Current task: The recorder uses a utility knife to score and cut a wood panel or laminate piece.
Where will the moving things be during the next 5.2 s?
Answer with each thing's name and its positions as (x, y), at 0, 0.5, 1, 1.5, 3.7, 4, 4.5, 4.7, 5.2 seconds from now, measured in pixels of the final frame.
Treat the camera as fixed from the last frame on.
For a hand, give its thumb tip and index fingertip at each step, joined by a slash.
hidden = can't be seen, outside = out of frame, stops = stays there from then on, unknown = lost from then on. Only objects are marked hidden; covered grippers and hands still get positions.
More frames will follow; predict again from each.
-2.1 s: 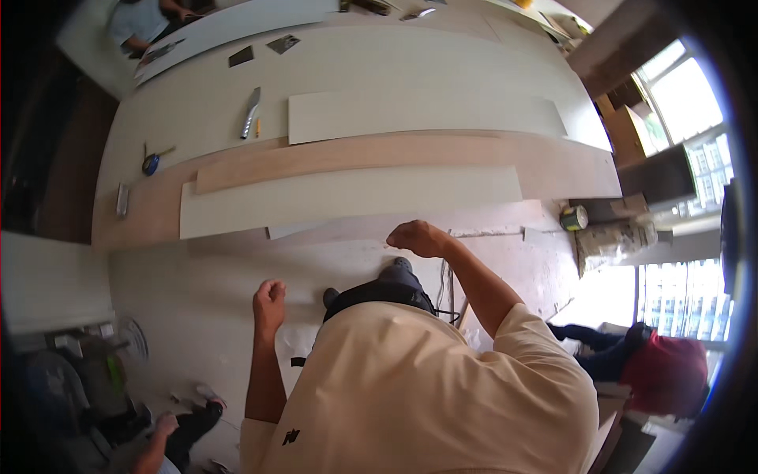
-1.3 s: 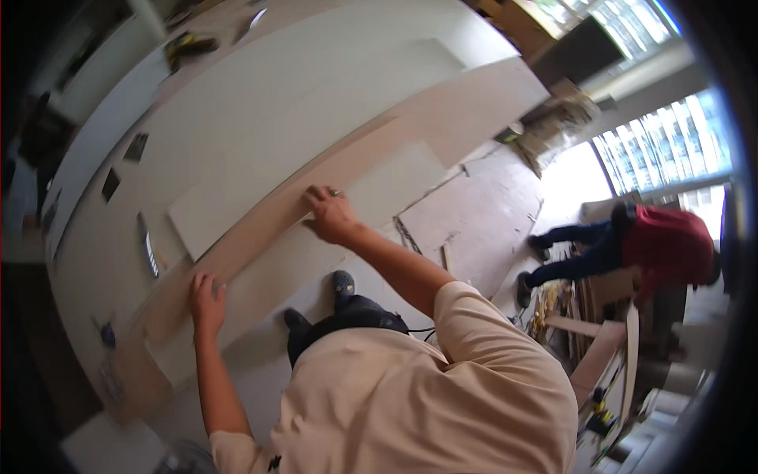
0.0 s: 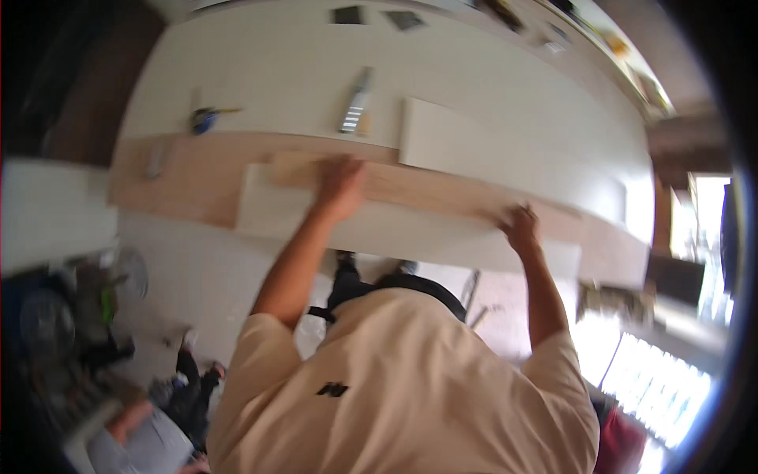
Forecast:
long plywood strip: (426, 191) (438, 194) (437, 194) (436, 193) (445, 196) (456, 196) (456, 193) (454, 192) (434, 193)
left hand: (358, 194)/(361, 162) (346, 198)/(355, 157) (341, 197)/(354, 156) (341, 197)/(354, 158) (339, 195)/(354, 157) (380, 200)/(374, 175) (380, 191)/(365, 175) (375, 189)/(359, 177) (390, 195)/(370, 180)
right hand: (500, 223)/(507, 212) (499, 229)/(510, 216) (498, 228)/(509, 215) (498, 229)/(509, 215) (498, 227)/(503, 214) (496, 230)/(504, 220) (507, 230)/(504, 222) (505, 220)/(503, 215) (474, 185)/(482, 171)

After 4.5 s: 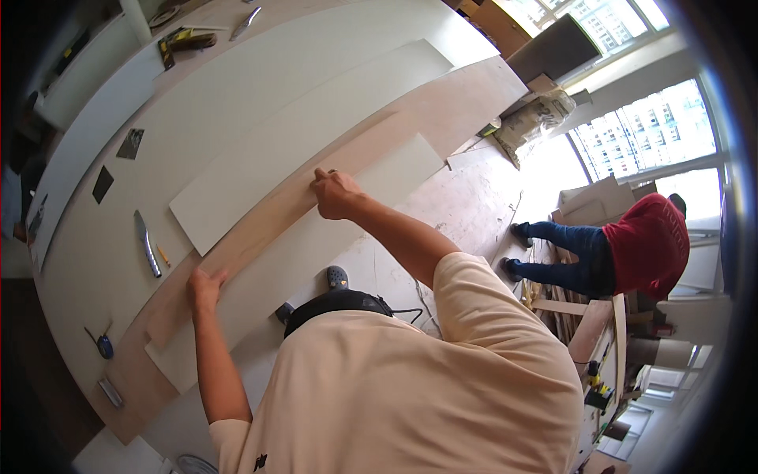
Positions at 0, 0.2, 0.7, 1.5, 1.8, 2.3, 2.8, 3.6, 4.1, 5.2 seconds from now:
long plywood strip: (270, 214) (272, 213) (257, 233) (239, 256) (239, 248) (230, 254) stops
silver utility knife: (147, 243) (147, 243) (147, 243) (148, 234) (138, 251) (189, 338) (180, 337) (176, 336) (190, 328) (179, 342)
left hand: (224, 276)/(206, 276) (222, 277)/(207, 280) (228, 273)/(210, 277) (155, 245)/(151, 247) (150, 258)/(149, 262) (188, 328)/(198, 329) (181, 325)/(191, 329) (184, 317)/(188, 332) (196, 309)/(201, 320) (180, 329)/(188, 331)
right hand: (326, 199)/(320, 195) (319, 193)/(316, 190) (261, 203)/(258, 185) (266, 211)/(251, 189) (262, 214)/(246, 191) (263, 223)/(246, 204) (268, 226)/(249, 210) stops

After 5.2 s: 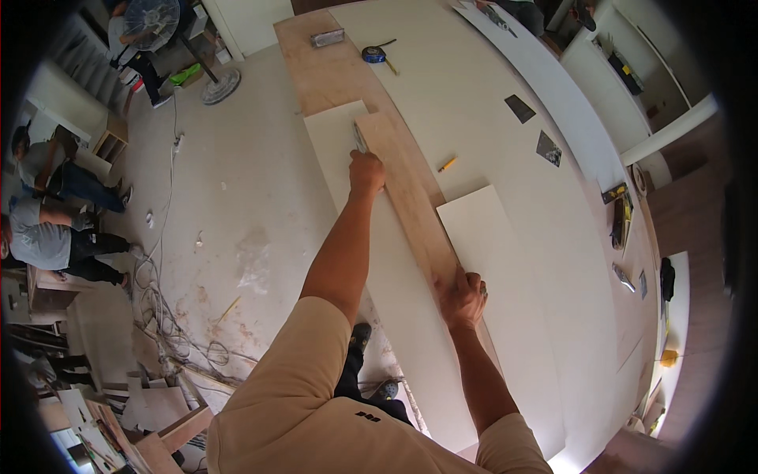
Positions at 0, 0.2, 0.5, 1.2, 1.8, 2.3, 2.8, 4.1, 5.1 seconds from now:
silver utility knife: (361, 145) (366, 143) (367, 142) (371, 165) (372, 156) (357, 140) (375, 168) (386, 191) (404, 245)
left hand: (374, 153)/(368, 159) (378, 154)/(368, 159) (381, 159)/(368, 159) (387, 184)/(374, 184) (386, 175)/(371, 175) (378, 164)/(365, 164) (388, 186)/(375, 185) (403, 216)/(393, 210) (422, 256)/(401, 249)

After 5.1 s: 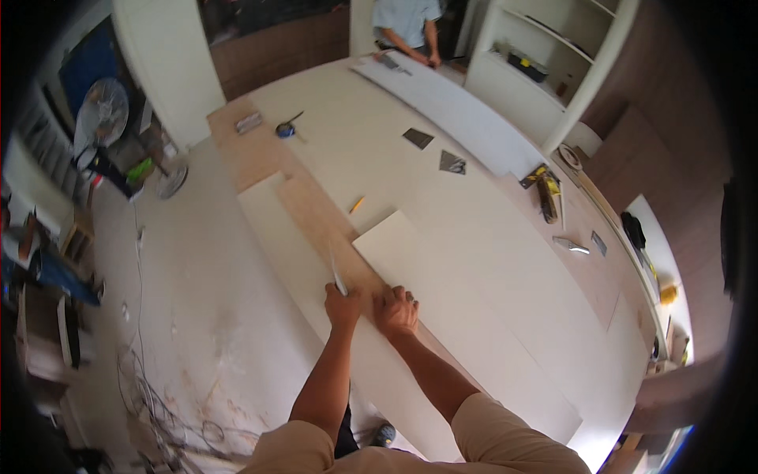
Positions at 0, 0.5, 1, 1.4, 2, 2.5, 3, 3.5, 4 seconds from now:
long plywood strip: (361, 278) (390, 314) (389, 318) (385, 304) (405, 330) (405, 329) (383, 305) stops
silver utility knife: (340, 282) (341, 269) (336, 274) (345, 273) (360, 383) (375, 403) (314, 271) (313, 239) (311, 239)
left hand: (358, 288)/(339, 287) (361, 284)/(342, 280) (356, 286)/(338, 282) (362, 281)/(345, 282) (384, 386)/(376, 395) (389, 413)/(387, 417) (327, 277)/(330, 287) (322, 244)/(321, 255) (325, 251)/(313, 253)
right hand: (377, 299)/(388, 294) (428, 359)/(432, 344) (431, 371)/(438, 355) (435, 369)/(436, 355) (429, 362)/(429, 347) (428, 367)/(431, 349) (431, 373)/(434, 352) (431, 375)/(435, 354) (427, 378)/(430, 357)

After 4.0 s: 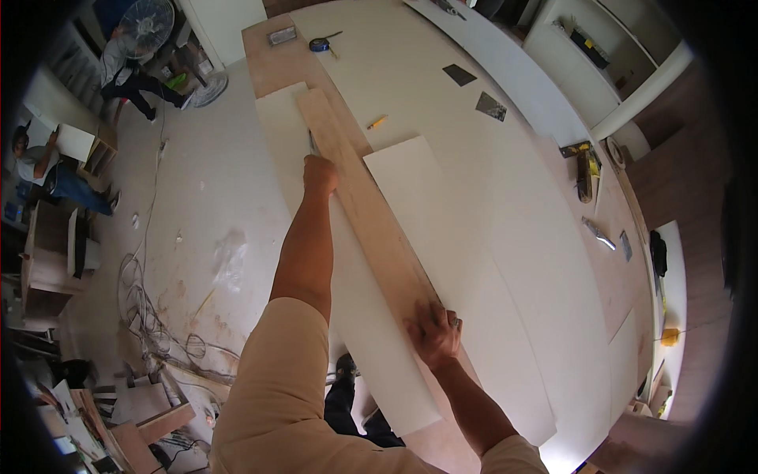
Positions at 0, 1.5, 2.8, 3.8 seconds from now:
long plywood strip: (378, 229) (383, 244) (369, 235) (399, 252)
silver utility knife: (314, 149) (333, 200) (302, 150) (360, 223)
left hand: (327, 164)/(315, 165) (354, 218)/(341, 216) (313, 172)/(302, 163) (361, 246)/(356, 245)

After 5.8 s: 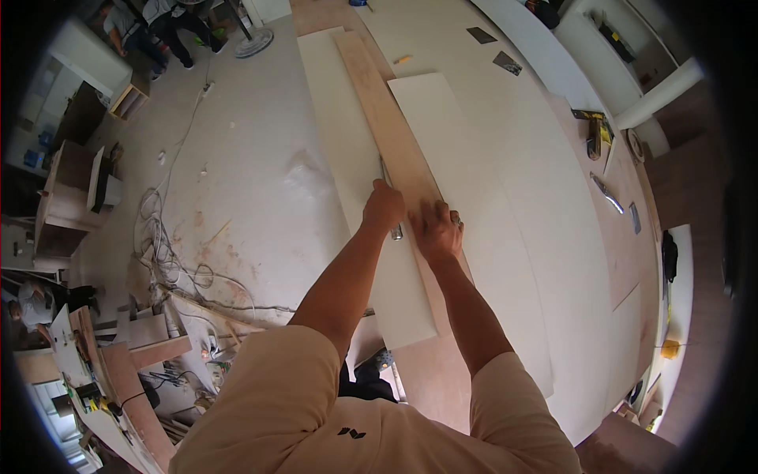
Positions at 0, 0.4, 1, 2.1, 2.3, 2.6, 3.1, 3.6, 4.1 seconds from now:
long plywood strip: (403, 156) (416, 164) (423, 183) (433, 195) (416, 190) (427, 199) (424, 200) (432, 220) (432, 221)
silver utility knife: (386, 180) (397, 187) (403, 190) (397, 181) (381, 183) (401, 210) (412, 256) (426, 300) (433, 347)
left hand: (405, 204)/(396, 197) (406, 214)/(398, 210) (412, 216)/(406, 207) (403, 210)/(396, 208) (391, 210)/(387, 208) (406, 239)/(400, 238) (421, 285)/(419, 280) (429, 327)/(424, 326) (443, 366)/(432, 359)
right hand: (426, 222)/(436, 207) (425, 220)/(436, 204) (447, 282)/(455, 261) (442, 281)/(449, 260) (433, 276)/(439, 255) (438, 278)/(445, 257) (436, 273)/(445, 254) (437, 272)/(443, 250) (434, 268)/(441, 248)

